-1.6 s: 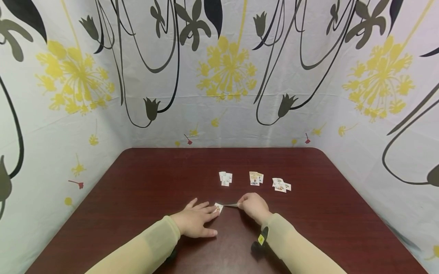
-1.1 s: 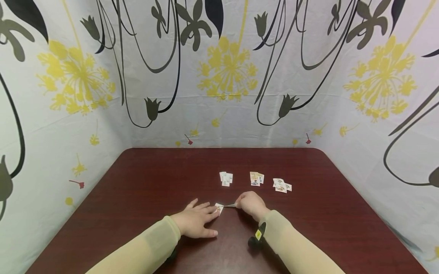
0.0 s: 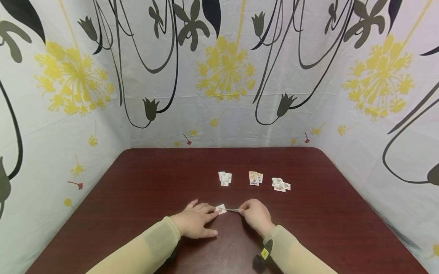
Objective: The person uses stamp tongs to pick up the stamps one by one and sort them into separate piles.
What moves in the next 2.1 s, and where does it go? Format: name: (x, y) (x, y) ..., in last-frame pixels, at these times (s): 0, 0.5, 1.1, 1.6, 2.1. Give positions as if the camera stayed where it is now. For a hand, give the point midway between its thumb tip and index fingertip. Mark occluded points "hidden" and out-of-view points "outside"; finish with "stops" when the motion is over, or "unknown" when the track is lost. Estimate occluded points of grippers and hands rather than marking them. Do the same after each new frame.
metal stamp tongs: (235, 210) (236, 211) (236, 211) (242, 209) (259, 203)
white stamp with orange picture: (220, 209) (221, 209) (222, 210) (227, 208) (243, 201)
left hand: (223, 223) (223, 224) (223, 225) (226, 216) (234, 209)
right hand: (243, 211) (245, 212) (246, 212) (252, 210) (268, 205)

